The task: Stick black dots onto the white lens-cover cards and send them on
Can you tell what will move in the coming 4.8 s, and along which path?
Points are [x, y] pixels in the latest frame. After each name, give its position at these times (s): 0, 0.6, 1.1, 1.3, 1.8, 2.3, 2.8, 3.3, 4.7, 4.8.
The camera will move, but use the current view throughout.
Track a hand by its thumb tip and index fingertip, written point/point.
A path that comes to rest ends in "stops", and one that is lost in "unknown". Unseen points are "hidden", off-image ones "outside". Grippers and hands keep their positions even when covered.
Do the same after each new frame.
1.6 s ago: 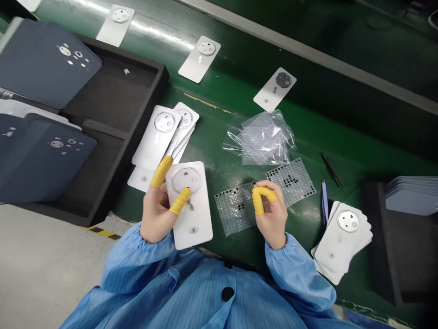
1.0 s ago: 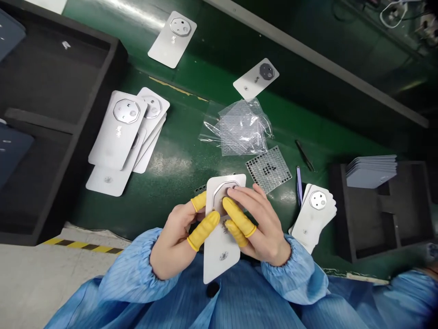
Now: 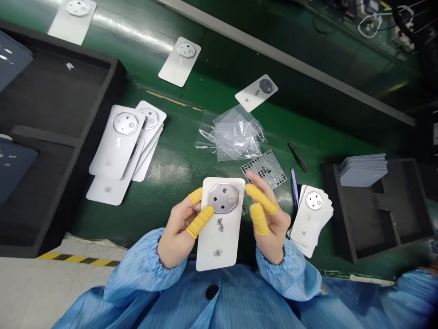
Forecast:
white lens-cover card: [220, 224] [217, 227] [214, 218] [290, 215] [310, 213] stops
white lens-cover card: [257, 93] [257, 93] [257, 93] [257, 93] [257, 93] [274, 103] [279, 104] hidden [208, 208] [208, 208]
clear sheet of black dots: [243, 209] [243, 209] [243, 209] [243, 209] [243, 209] [243, 209] [243, 209] [243, 209] [234, 195] [234, 196]
left hand: [218, 208]/[222, 190] [222, 204]/[223, 207] [210, 213]/[210, 203] [222, 193]/[226, 183] [217, 189]/[215, 176] [211, 184]/[210, 178] [203, 182]/[203, 176] [203, 177]/[203, 172] [217, 207]/[220, 198] [215, 207]/[220, 198]
right hand: [248, 205]/[246, 188] [231, 208]/[241, 189] [217, 205]/[243, 178] [296, 203]/[323, 187] [287, 137]/[299, 119] [264, 114]/[276, 95] [274, 105]/[286, 81] unknown

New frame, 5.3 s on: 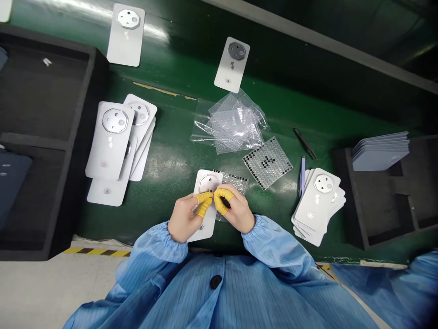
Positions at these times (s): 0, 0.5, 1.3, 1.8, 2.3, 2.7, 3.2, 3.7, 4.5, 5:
white lens-cover card: [204, 205] [165, 206] [207, 201] [201, 207] [166, 200] [207, 219] [213, 218] [171, 198] [218, 209] [217, 207]
left hand: [206, 206]/[215, 196] [176, 205]/[156, 177] [209, 213]/[188, 175] [201, 197]/[187, 168] [174, 188]/[152, 165] [217, 207]/[221, 201] [218, 214]/[226, 207] [176, 199]/[160, 170] [211, 211]/[219, 196] [209, 198]/[208, 183]
right hand: [216, 202]/[212, 196] [221, 201]/[215, 196] [218, 213]/[206, 200] [220, 216]/[214, 196] [225, 198]/[219, 188] [226, 207]/[219, 197] [226, 210]/[215, 203] [225, 195]/[220, 190] [219, 214]/[209, 192] [232, 197]/[231, 171]

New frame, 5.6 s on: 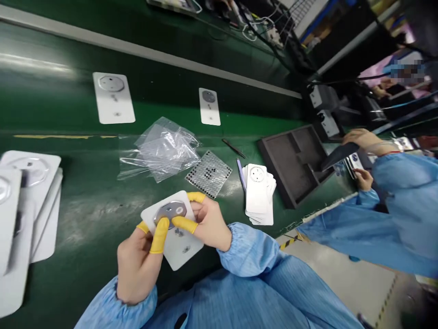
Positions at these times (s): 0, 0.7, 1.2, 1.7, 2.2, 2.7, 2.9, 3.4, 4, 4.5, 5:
white lens-cover card: [174, 229] [258, 192] stops
white lens-cover card: [209, 106] [209, 106] [222, 101] [86, 244] [152, 246] [155, 245] [137, 248] [155, 245] [155, 239] [88, 260] [159, 250]
clear sheet of black dots: [190, 197] [190, 197] [190, 197] [181, 219] [183, 237] [181, 226] [173, 231] [163, 209] [163, 209] [176, 222] [175, 210]
left hand: [167, 229]/[163, 217] [154, 216]/[146, 200] [138, 215]/[133, 201] [100, 232]/[81, 218] [158, 230]/[162, 226] [160, 236]/[168, 229] [139, 236]/[146, 226] [132, 243]/[107, 212] [147, 244]/[108, 215] [89, 248]/[55, 231] [155, 238]/[161, 227]
right hand: [176, 222]/[183, 199] [240, 143]/[246, 128] [215, 109]/[221, 104] [172, 233]/[168, 219] [173, 247]/[164, 235] [167, 231]/[154, 230] [169, 218]/[163, 219] [160, 239]/[129, 236] [152, 254]/[134, 238] [178, 218]/[166, 213] [171, 228]/[152, 231]

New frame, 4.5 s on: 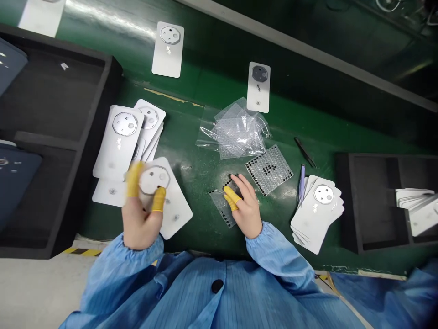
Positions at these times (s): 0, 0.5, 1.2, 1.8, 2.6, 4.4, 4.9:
white lens-cover card: [162, 197] [206, 217] [192, 205] [216, 211] [230, 215] hidden hidden
white lens-cover card: [259, 87] [259, 87] [259, 87] [259, 87] [259, 87] hidden [302, 101]
clear sheet of black dots: [229, 201] [238, 192] [231, 199] [240, 199] stops
left hand: [169, 190]/[154, 167] [211, 206]/[215, 199] [193, 201]/[181, 171] [207, 216]/[218, 200] [218, 200]/[217, 188] [283, 207]/[291, 189] [194, 170]/[193, 157]
right hand: [229, 198]/[222, 189] [226, 205]/[215, 200] [225, 199]/[221, 196] [219, 218]/[211, 198] [228, 202]/[244, 168] unknown

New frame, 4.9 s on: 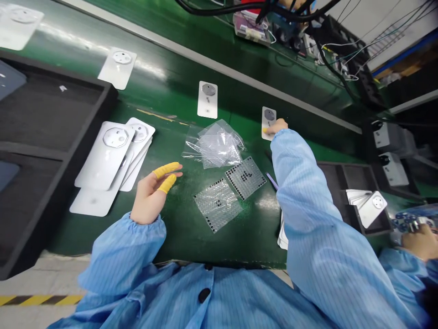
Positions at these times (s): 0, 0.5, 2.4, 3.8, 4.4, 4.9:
white lens-cover card: [269, 123] [272, 123] [282, 105] [200, 209] [179, 205] [195, 201]
clear sheet of black dots: [218, 205] [218, 205] [218, 205] [217, 200] [209, 203] [220, 189]
left hand: [179, 174]/[178, 165] [180, 174]/[182, 167] [183, 177]/[181, 168] [204, 208]/[206, 204] [181, 205]/[186, 200] [197, 214]/[193, 188]
right hand: [262, 130]/[270, 122] [262, 124]/[272, 117] [271, 96]/[275, 96] [211, 208]/[205, 202] [208, 200]/[203, 197] [208, 209]/[199, 195]

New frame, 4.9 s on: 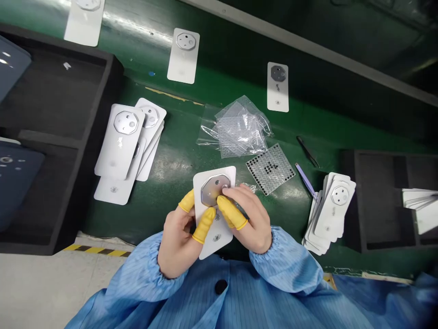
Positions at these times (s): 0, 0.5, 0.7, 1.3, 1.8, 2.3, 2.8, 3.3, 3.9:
white lens-cover card: [215, 212] [216, 207] [214, 209] [201, 208] [212, 215] [217, 213] [225, 210] [224, 206] [223, 212]
clear sheet of black dots: [246, 191] [246, 191] [246, 191] [231, 200] [238, 197] [226, 201] [219, 190] [211, 179] [211, 179]
left hand: [216, 216]/[211, 185] [217, 218]/[218, 191] [216, 216]/[215, 191] [210, 206]/[209, 196] [214, 212]/[222, 205] unknown
right hand: [228, 211]/[219, 198] [221, 222]/[215, 202] [219, 221]/[212, 197] [231, 206]/[226, 196] [228, 206]/[218, 199] [229, 196]/[226, 194] [232, 208]/[224, 197] [227, 218]/[222, 197] [227, 218]/[217, 195]

